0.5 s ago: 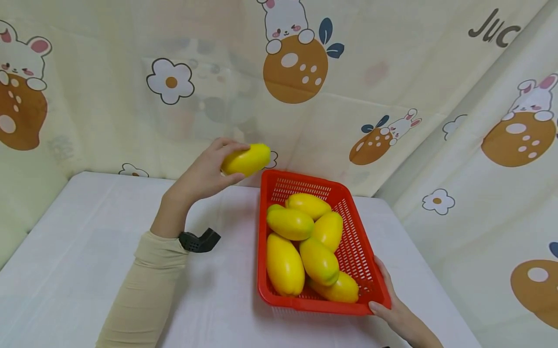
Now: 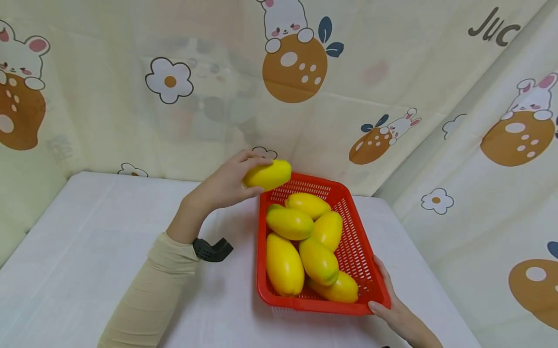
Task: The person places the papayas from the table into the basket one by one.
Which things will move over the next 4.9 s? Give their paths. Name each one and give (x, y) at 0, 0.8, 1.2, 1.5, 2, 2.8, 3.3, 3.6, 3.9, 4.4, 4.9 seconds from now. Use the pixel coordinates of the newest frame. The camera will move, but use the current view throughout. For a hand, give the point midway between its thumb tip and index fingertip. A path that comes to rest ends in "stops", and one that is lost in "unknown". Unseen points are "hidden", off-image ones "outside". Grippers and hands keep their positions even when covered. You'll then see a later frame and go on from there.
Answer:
yellow papaya: (268, 175) (290, 200) (294, 203) (300, 208) (303, 209) (296, 221) (295, 223) (294, 227) stops
left hand: (277, 177) (298, 201) (302, 205) (308, 211) (308, 212) (304, 222) (304, 226) (304, 229) stops

